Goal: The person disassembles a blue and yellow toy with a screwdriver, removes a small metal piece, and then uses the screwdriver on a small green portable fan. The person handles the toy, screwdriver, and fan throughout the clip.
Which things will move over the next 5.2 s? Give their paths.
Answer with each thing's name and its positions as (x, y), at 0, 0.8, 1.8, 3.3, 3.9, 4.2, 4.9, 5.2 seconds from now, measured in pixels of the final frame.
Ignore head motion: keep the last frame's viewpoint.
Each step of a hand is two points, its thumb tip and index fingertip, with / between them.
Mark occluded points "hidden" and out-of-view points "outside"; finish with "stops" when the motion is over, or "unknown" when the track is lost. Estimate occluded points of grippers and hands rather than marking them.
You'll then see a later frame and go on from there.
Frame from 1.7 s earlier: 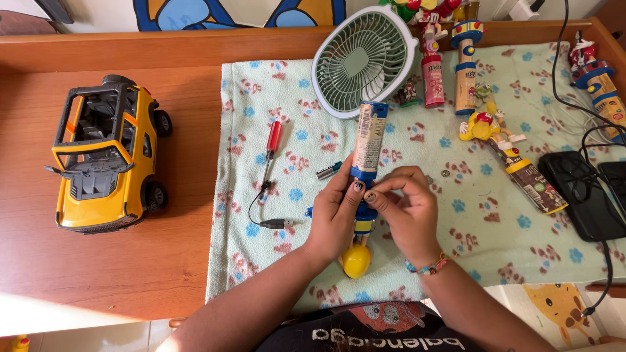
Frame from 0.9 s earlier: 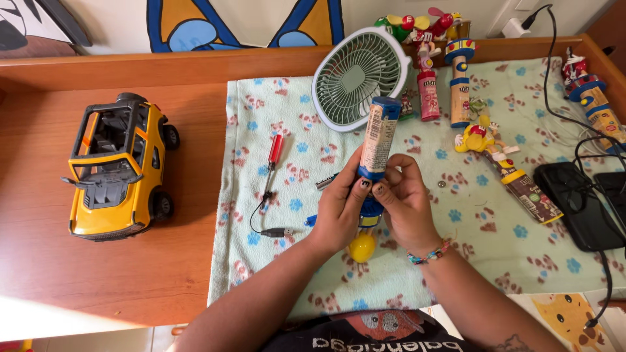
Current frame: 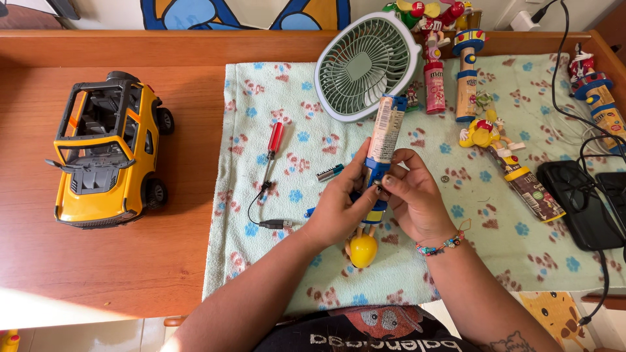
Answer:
small silver button battery: hidden hidden hidden (395, 188) (382, 182) hidden hidden hidden
left hand: (379, 192)/(369, 138) (382, 196)/(370, 140) (384, 194)/(375, 140) (354, 186)/(369, 148) (369, 178)/(369, 137) (365, 177)/(364, 139) stops
right hand: (388, 180)/(393, 158) (388, 184)/(383, 152) (387, 192)/(387, 178) (400, 192)/(399, 185) (388, 190)/(387, 180) (385, 190)/(384, 177) (378, 183)/(382, 175) (381, 186)/(385, 176)

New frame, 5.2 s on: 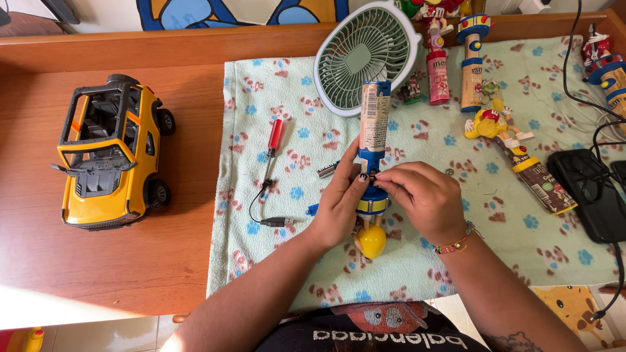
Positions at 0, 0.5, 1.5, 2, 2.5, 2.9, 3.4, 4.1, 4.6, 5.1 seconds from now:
blue and yellow M&M's tube toy: (372, 168) (371, 173) (368, 173) (373, 174) (369, 177) (372, 174) (357, 171) (370, 174) (371, 178) (379, 179)
small silver button battery: hidden hidden hidden hidden (383, 183) (386, 182) (394, 176) (380, 185) (391, 172) (400, 161)
left hand: (364, 179)/(359, 140) (364, 180)/(357, 143) (368, 183)/(361, 148) (372, 179)/(374, 150) (366, 187)/(368, 155) (365, 195)/(373, 151) (350, 184)/(360, 152) (360, 194)/(366, 152) (364, 196)/(368, 154) (369, 200)/(382, 158)
right hand: (380, 183)/(384, 173) (381, 181)/(382, 173) (382, 184)/(377, 173) (385, 182)/(382, 171) (389, 186)/(392, 175) (388, 191)/(395, 184) (402, 179)/(401, 169) (385, 188)/(391, 180) (378, 190)/(381, 182) (406, 166)/(408, 157)

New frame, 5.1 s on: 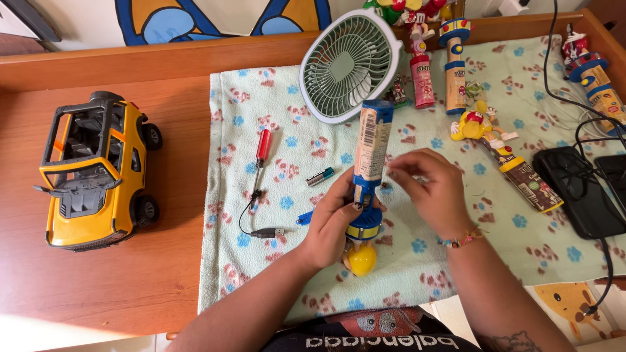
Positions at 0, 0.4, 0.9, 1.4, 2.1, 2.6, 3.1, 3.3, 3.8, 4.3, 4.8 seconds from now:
blue and yellow M&M's tube toy: (366, 188) (354, 183) (359, 181) (356, 182) (352, 189) (340, 183) (295, 165) (338, 178) (350, 183) (353, 182) (358, 188)
small silver button battery: (387, 167) (380, 186) (368, 185) hidden hidden hidden hidden hidden hidden hidden hidden
left hand: (357, 209)/(368, 167) (345, 198)/(357, 164) (352, 191)/(351, 159) (350, 191)/(350, 159) (348, 190)/(353, 167) (336, 178)/(346, 166) (292, 168)/(300, 154) (335, 173)/(342, 168) (350, 181)/(360, 179) (351, 184)/(365, 178) (354, 194)/(370, 173)
right hand: (393, 172)/(395, 163) (388, 194)/(379, 182) (376, 184)/(375, 176) (372, 194)/(365, 182) (366, 200)/(362, 191) (384, 211)/(353, 196) (347, 205)/(334, 194) (348, 184)/(335, 187) (366, 181)/(354, 182) (369, 185)/(374, 199) (364, 196)/(347, 194)

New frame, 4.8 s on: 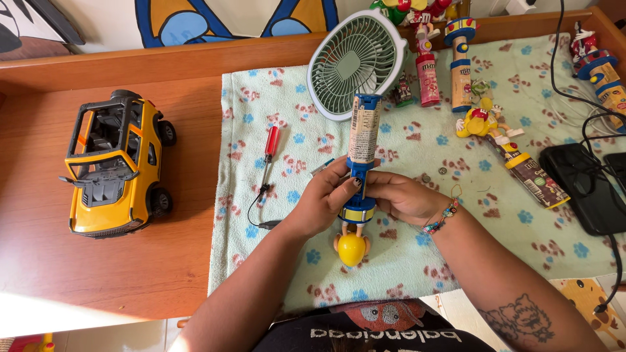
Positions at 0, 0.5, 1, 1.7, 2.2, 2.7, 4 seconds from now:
blue and yellow M&M's tube toy: (359, 178) (358, 180) (346, 171) (347, 173) (350, 172) (357, 174) (357, 179)
small silver button battery: hidden hidden hidden (365, 179) (379, 174) (364, 176) hidden
left hand: (355, 183)/(371, 163) (360, 181)/(370, 172) (346, 173)/(356, 158) (348, 179)/(355, 159) (351, 179)/(358, 156) (359, 180)/(367, 157) (352, 180)/(360, 151)
right hand: (366, 187)/(350, 185) (369, 184)/(360, 183) (376, 255)/(373, 246) (375, 185)/(370, 170) (388, 177)/(381, 167) (371, 182)/(369, 172) (366, 184)/(365, 176)

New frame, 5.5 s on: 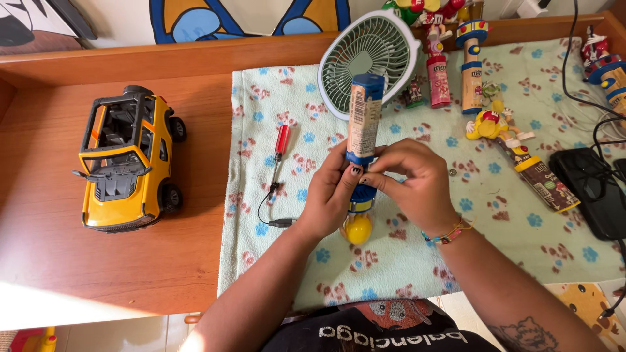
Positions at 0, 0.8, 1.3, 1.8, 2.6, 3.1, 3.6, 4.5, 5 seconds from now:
blue and yellow M&M's tube toy: (360, 164) (365, 170) (366, 170) (367, 169) (363, 164) (347, 174) (351, 164) (319, 147) (330, 153)
small silver button battery: (452, 172) (452, 172) (452, 172) (452, 172) (452, 172) (452, 172) (452, 172) (420, 179) (405, 176)
left hand: (357, 168)/(361, 138) (382, 191)/(372, 145) (381, 191)/(374, 151) (378, 178)/(372, 147) (355, 171)/(352, 154) (331, 184)/(339, 171) (354, 176)/(354, 171) (320, 153)/(329, 141) (334, 159)/(338, 155)
right hand: (366, 178)/(372, 163) (370, 185)/(359, 165) (374, 182)/(360, 169) (380, 171)/(363, 163) (386, 179)/(385, 149) (361, 220)/(359, 186) (391, 200)/(388, 180) (420, 181)/(418, 173) (356, 192)/(352, 180)

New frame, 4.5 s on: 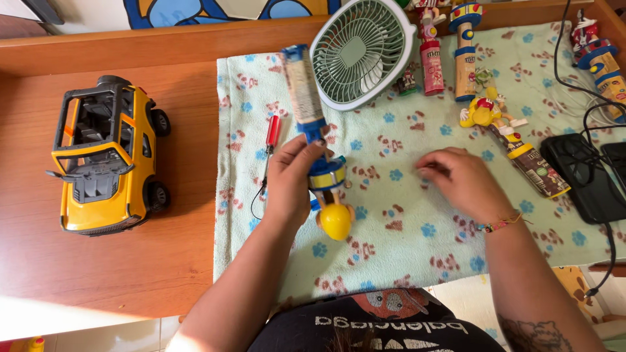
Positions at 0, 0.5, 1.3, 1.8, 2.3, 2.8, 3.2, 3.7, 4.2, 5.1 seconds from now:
blue and yellow M&M's tube toy: (316, 142) (327, 147) (344, 158) (343, 157) (349, 160) (333, 164) (315, 164) stops
small silver button battery: (419, 172) (404, 169) (380, 165) (389, 190) (388, 209) (387, 169) (364, 168) (358, 162) (363, 160) (376, 159)
small silver button battery: hidden hidden (390, 206) (390, 206) (389, 212) (386, 172) (359, 168) (356, 164) (358, 163) (353, 162)
left hand: (317, 148)/(326, 135) (332, 154)/(335, 149) (349, 167)/(352, 162) (347, 164)/(350, 161) (346, 177)/(354, 164) (337, 161)/(321, 166) (353, 173)/(360, 159) (350, 169)/(356, 158) (354, 173)/(356, 163) (351, 172)/(352, 157)
right hand: (419, 173)/(416, 166) (354, 187)/(350, 174) (388, 165)/(378, 163) (394, 195)/(384, 187) (393, 217)/(387, 207) (392, 173)/(387, 163) (365, 173)/(370, 162) (366, 168)/(368, 160) (364, 167)/(375, 154) (386, 164)/(380, 155)

